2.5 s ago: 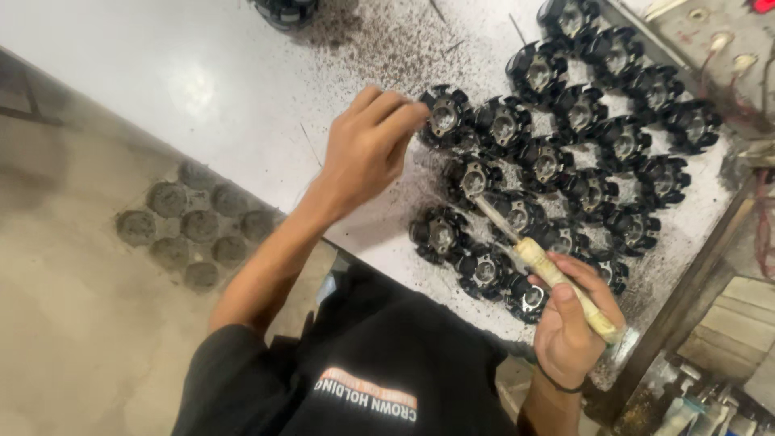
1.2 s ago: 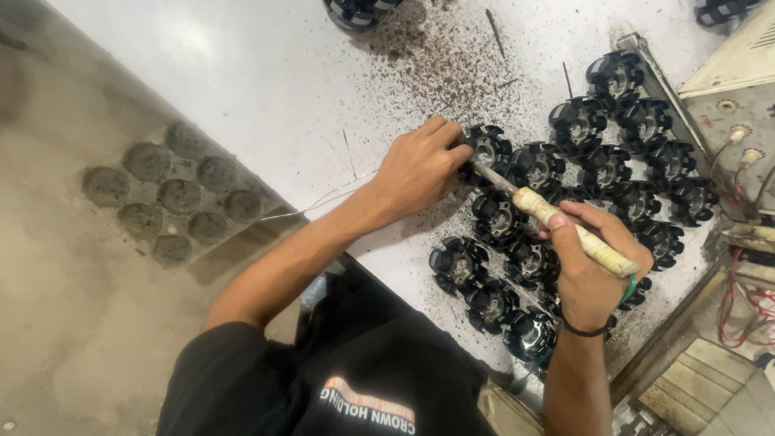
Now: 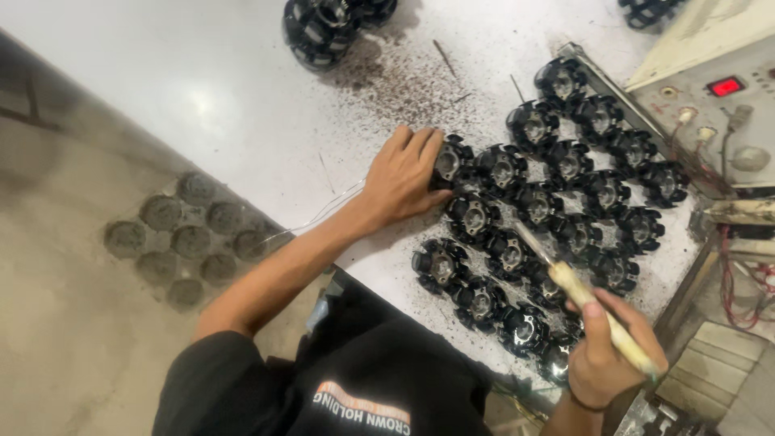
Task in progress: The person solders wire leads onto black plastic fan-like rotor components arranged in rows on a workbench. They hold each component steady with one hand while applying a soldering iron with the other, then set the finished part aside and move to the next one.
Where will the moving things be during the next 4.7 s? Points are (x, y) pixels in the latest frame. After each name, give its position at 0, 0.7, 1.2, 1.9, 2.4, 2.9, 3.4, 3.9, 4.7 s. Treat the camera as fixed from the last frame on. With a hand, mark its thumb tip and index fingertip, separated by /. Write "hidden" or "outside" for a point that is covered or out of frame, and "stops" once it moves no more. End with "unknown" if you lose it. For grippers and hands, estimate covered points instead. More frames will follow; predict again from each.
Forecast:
cream-handled soldering iron: (590, 305) (660, 360) (604, 273) (647, 355) (631, 340) (619, 331) (620, 345) (611, 321) (620, 331)
thin silver solder wire: (325, 212) (429, 253) (513, 286) (472, 325) (491, 326) (488, 326) (499, 336) (495, 335) (490, 335)
black round rotor: (448, 161) (511, 45) (528, 45) (518, 49) stops
black round rotor: (318, 27) (318, 27) (318, 27) (318, 27) (318, 27) (329, 4) (486, 96) (486, 92) (484, 90)
black round rotor: hidden hidden hidden hidden hidden hidden (304, 22) (304, 22) (446, 138)
left hand: (444, 198)/(438, 129) (508, 79)/(504, 2) (528, 238)/(544, 220) (516, 81)/outside (518, 84)/outside (361, 37)/(330, 15) (469, 127)/(471, 95) (473, 125)/(480, 78) (437, 171)/(433, 136)
right hand: (597, 304)/(599, 294) (684, 390)/(667, 363) (553, 275)/(587, 280) (611, 339)/(641, 355) (594, 336)/(618, 345) (581, 326)/(607, 340) (581, 334)/(615, 349) (594, 331)/(602, 315) (586, 331)/(615, 343)

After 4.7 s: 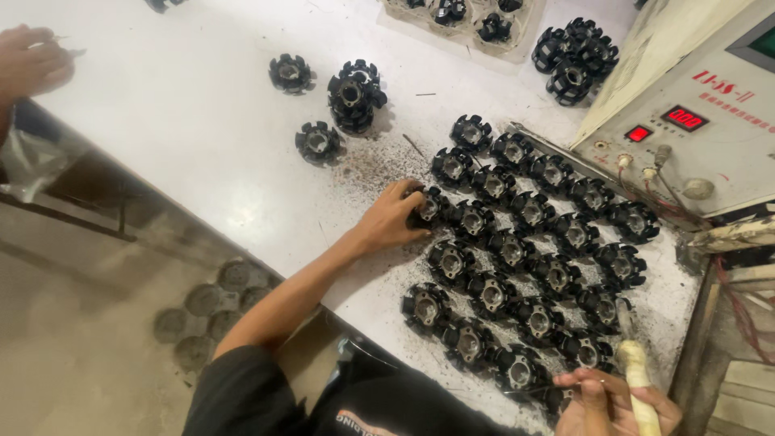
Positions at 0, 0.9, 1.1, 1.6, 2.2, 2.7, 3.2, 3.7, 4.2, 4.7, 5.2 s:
cream-handled soldering iron: (636, 375) (630, 348) (629, 343) (630, 354) (633, 379) (611, 368) (605, 371) (611, 358) (607, 355) (602, 351) (608, 360)
black round rotor: (317, 142) (408, 238) stops
black round rotor: (288, 73) (288, 73) (288, 73) (286, 85) (382, 284) stops
black round rotor: (351, 94) (351, 94) (351, 94) (351, 94) (351, 94) (357, 94) (430, 125) stops
black round rotor: hidden hidden hidden hidden hidden hidden (351, 110) (350, 102) (407, 156) (401, 150) (402, 147)
black round rotor: hidden hidden hidden hidden hidden hidden hidden hidden (352, 114) (347, 140) (375, 195)
left hand: (428, 236)/(420, 208) (419, 272)/(405, 246) (412, 248)/(408, 217) (319, 94)/(297, 74) (384, 317)/(381, 287) (374, 114)/(362, 91) (453, 147)/(436, 127) (378, 113)/(350, 94) (420, 180)/(410, 154) (375, 156)/(353, 144) (423, 171)/(409, 151)

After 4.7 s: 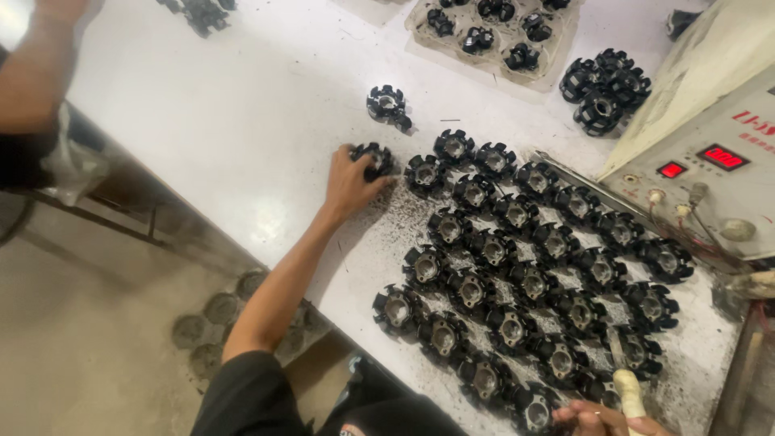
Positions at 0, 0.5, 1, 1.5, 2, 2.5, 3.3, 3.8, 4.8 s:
cream-handled soldering iron: (630, 395) (637, 406) (627, 404) (629, 408) (622, 402) (623, 398) outside outside outside
black round rotor: (372, 162) (396, 218) (394, 216) (406, 220) stops
black round rotor: (386, 103) (386, 103) (386, 103) (385, 106) (361, 261) (379, 260) stops
left hand: (398, 179)/(378, 167) (445, 196)/(432, 176) (404, 245)/(403, 195) (406, 128)/(397, 94) (360, 282)/(356, 258) (446, 336)/(451, 291) outside outside outside
right hand: (594, 393)/(573, 387) (589, 398)/(574, 395) (602, 423)/(628, 418) (592, 430)/(615, 417) (590, 416)/(623, 425) (574, 409)/(613, 417) outside outside outside

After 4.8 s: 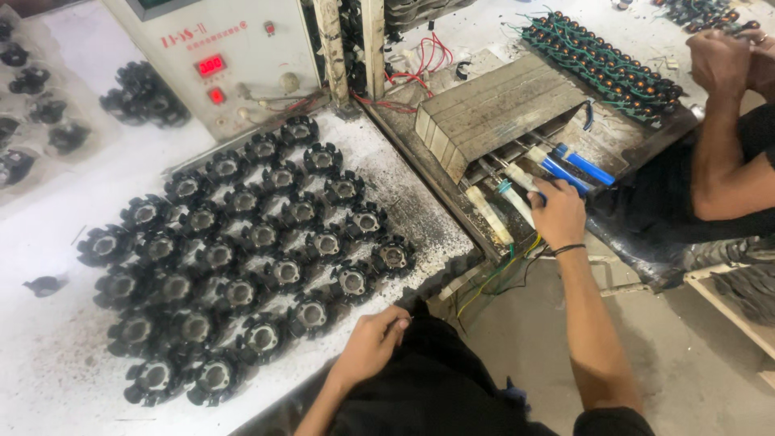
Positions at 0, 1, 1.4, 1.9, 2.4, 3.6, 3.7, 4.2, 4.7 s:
blue-handled soldering iron: (557, 170) (470, 302) (338, 302) (346, 279) (313, 352) (243, 376) (245, 355) (256, 325) (244, 329)
left hand: (403, 321)/(406, 322) (433, 320)/(439, 317) (336, 316)/(345, 310) (198, 406)/(188, 391) (226, 428)/(212, 402) (230, 421)/(219, 402) outside/(199, 418) (185, 378)/(171, 361) (209, 370)/(196, 355)
right hand: (528, 189)/(531, 176) (468, 301)/(480, 282) (375, 372)/(364, 324) (383, 269)/(361, 257) (353, 351)/(338, 333) (298, 365)/(283, 344) (294, 345)/(285, 326) (290, 313)/(298, 293) (276, 317)/(289, 299)

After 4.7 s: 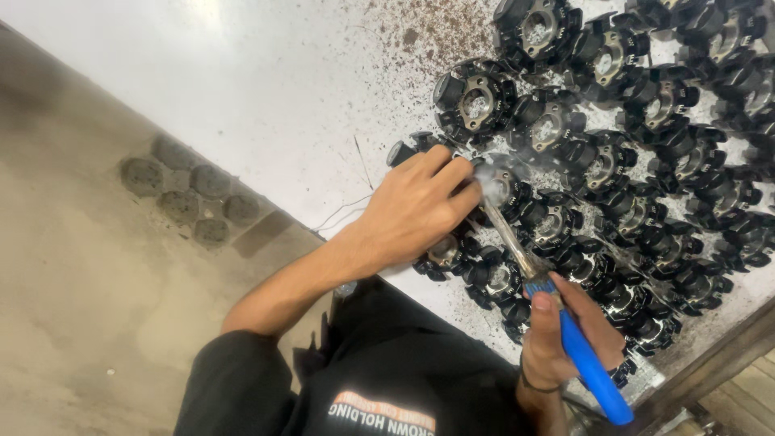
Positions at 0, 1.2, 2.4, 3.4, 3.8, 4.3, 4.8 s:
blue-handled soldering iron: (567, 333) (631, 267) (706, 189) outside (733, 43) (746, 23) outside
thin silver solder wire: (339, 214) (362, 160) (362, 128) hidden hidden hidden hidden
left hand: (450, 212)/(466, 190) (499, 138)/(506, 130) (553, 55)/(569, 48) outside outside outside outside
right hand: (542, 289)/(556, 278) (608, 234)/(623, 219) (673, 161)/(689, 140) outside (691, 13)/outside outside (735, 21)/outside

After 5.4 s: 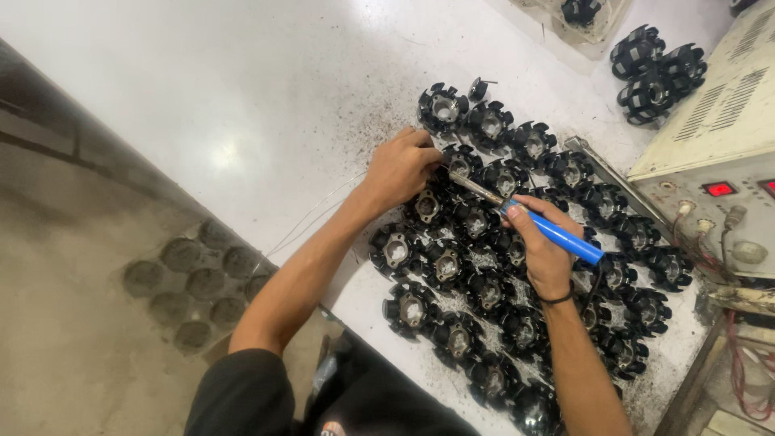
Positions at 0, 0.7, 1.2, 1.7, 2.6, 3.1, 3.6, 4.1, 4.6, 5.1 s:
blue-handled soldering iron: (541, 225) (570, 246) (512, 283) (513, 248) (487, 269) (486, 273) (485, 277) (473, 293) (477, 302) (475, 309)
thin silver solder wire: (309, 222) (290, 222) (286, 240) (293, 225) (272, 261) (265, 264) (265, 260) (259, 265) stops
left hand: (429, 163)/(440, 157) (407, 166)/(415, 167) (391, 214)/(404, 206) (408, 213)/(410, 206) (383, 242)/(390, 236) (386, 252)/(389, 236) (378, 246)/(386, 233) (367, 248)/(378, 239) (369, 250)/(377, 239) (372, 253)/(381, 240)
right hand: (514, 208)/(515, 197) (541, 222)/(536, 214) (483, 268)/(488, 252) (484, 237)/(489, 231) (480, 259)/(487, 252) unknown

